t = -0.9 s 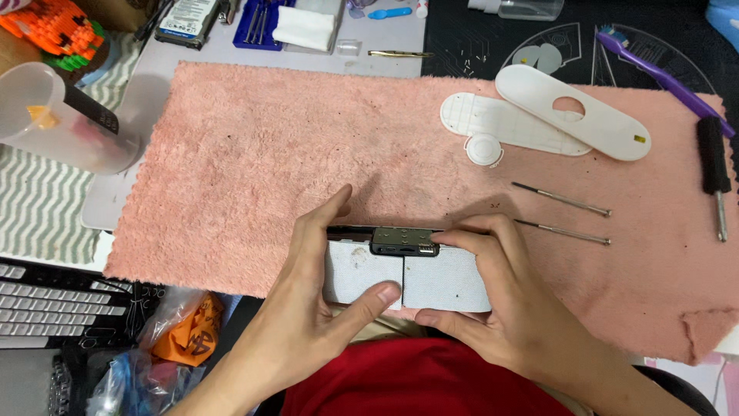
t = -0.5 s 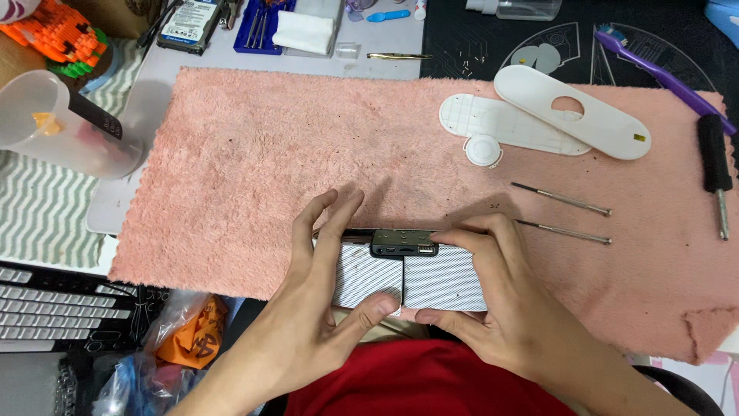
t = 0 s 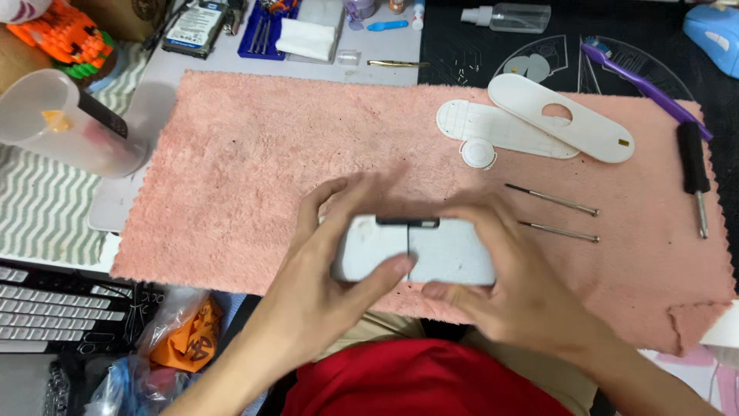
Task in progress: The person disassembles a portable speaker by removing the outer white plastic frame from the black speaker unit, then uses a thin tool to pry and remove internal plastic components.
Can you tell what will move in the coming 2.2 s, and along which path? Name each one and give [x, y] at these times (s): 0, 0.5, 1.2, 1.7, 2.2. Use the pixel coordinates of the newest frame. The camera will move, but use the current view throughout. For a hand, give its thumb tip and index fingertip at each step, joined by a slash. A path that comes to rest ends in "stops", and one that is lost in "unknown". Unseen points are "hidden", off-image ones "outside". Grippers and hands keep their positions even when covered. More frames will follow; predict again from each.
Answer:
portable speaker with white outer frame: [413, 251] [434, 240] [436, 273] stops
left hand: [406, 264]/[389, 178] [400, 230]/[417, 155] [436, 287]/[451, 213] [438, 274]/[453, 224] [397, 248]/[416, 223]
right hand: [424, 287]/[435, 216] [458, 211]/[443, 196] [441, 241]/[433, 227] [442, 244]/[440, 222] [446, 244]/[443, 227]

